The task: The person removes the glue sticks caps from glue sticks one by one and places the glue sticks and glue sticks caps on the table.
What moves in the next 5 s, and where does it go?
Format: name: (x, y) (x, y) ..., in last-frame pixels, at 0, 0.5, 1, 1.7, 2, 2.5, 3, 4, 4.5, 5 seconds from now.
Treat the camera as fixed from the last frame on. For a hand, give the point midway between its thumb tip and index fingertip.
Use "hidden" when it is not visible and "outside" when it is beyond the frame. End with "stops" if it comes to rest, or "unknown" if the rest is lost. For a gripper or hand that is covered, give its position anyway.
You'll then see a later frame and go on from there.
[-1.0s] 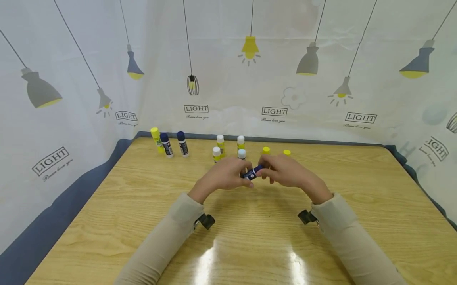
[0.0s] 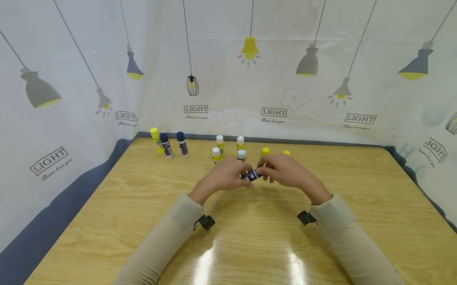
dark blue glue stick: (251, 177) (250, 175) (251, 175) (250, 173) (251, 173) (251, 174) (251, 173) (250, 171) (229, 174) (213, 172)
dark blue glue stick cap: (259, 173) (260, 169) (260, 172) (259, 167) (259, 167) (260, 170) (261, 167) (266, 160) stops
left hand: (252, 180) (251, 180) (253, 177) (252, 177) (253, 178) (253, 177) (253, 177) (250, 176) (230, 178) (218, 174)
right hand: (256, 171) (256, 172) (257, 168) (256, 167) (257, 168) (257, 168) (256, 168) (262, 162) stops

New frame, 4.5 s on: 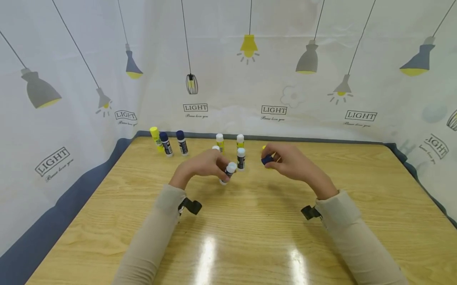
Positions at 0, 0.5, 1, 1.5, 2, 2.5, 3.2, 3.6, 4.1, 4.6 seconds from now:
dark blue glue stick: (228, 173) (212, 171) stops
dark blue glue stick cap: (267, 160) (267, 162) (271, 160) (271, 163) (271, 168) (272, 173) stops
left hand: (230, 176) (218, 172) (217, 172) (204, 161) (172, 125) (165, 129) (168, 134) (169, 137) (170, 142) (169, 134)
right hand: (262, 162) (263, 164) (268, 161) (268, 162) (269, 167) (270, 171) (269, 173) (269, 174) (269, 170) (268, 170)

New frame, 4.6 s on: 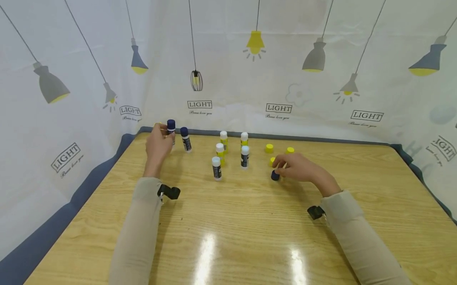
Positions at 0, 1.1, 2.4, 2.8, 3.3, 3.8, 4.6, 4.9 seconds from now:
dark blue glue stick: (171, 135) (226, 142) (258, 165) stops
dark blue glue stick cap: (171, 124) (231, 130) (268, 163) (269, 163) (272, 156) (270, 156) (267, 159) (269, 162)
left hand: (174, 131) (229, 140) (261, 164) stops
right hand: (272, 168) (270, 160) (262, 156) (261, 159) (261, 158) (261, 159) (264, 158) (267, 160)

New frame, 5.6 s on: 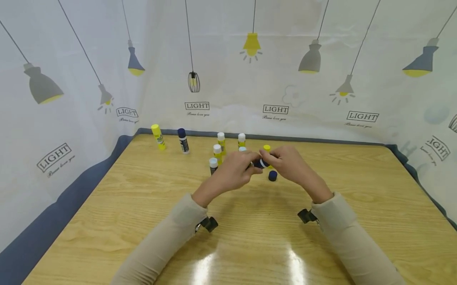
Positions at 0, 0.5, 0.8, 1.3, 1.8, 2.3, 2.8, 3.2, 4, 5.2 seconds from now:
dark blue glue stick: (257, 164) (258, 165) (253, 170) (250, 175) (257, 167) (256, 164) (256, 165) (254, 167) (255, 165) (243, 169)
dark blue glue stick cap: (265, 162) (265, 163) (264, 164) (263, 165) (267, 165) (264, 163) (265, 162) (267, 161) (273, 154) (275, 154)
left hand: (262, 166) (261, 169) (259, 170) (259, 169) (260, 169) (260, 165) (260, 165) (260, 165) (259, 163) (246, 165)

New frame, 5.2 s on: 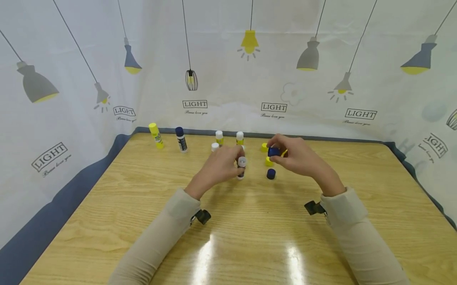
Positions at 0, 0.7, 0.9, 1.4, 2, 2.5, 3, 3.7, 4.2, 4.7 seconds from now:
dark blue glue stick cap: (273, 152) (274, 156) (275, 157) (281, 155) (294, 162) (293, 174) stops
dark blue glue stick: (181, 139) (181, 139) (181, 139) (181, 139) (181, 139) (181, 139) (181, 139) (181, 139) (184, 138) (202, 126)
left hand: (244, 164) (242, 163) (242, 160) (222, 136) (174, 127) (181, 136) (187, 139) (187, 141) (189, 137) (207, 129)
right hand: (268, 154) (269, 158) (270, 159) (277, 157) (289, 164) (288, 174) (290, 174) (285, 155) (283, 144) (279, 144)

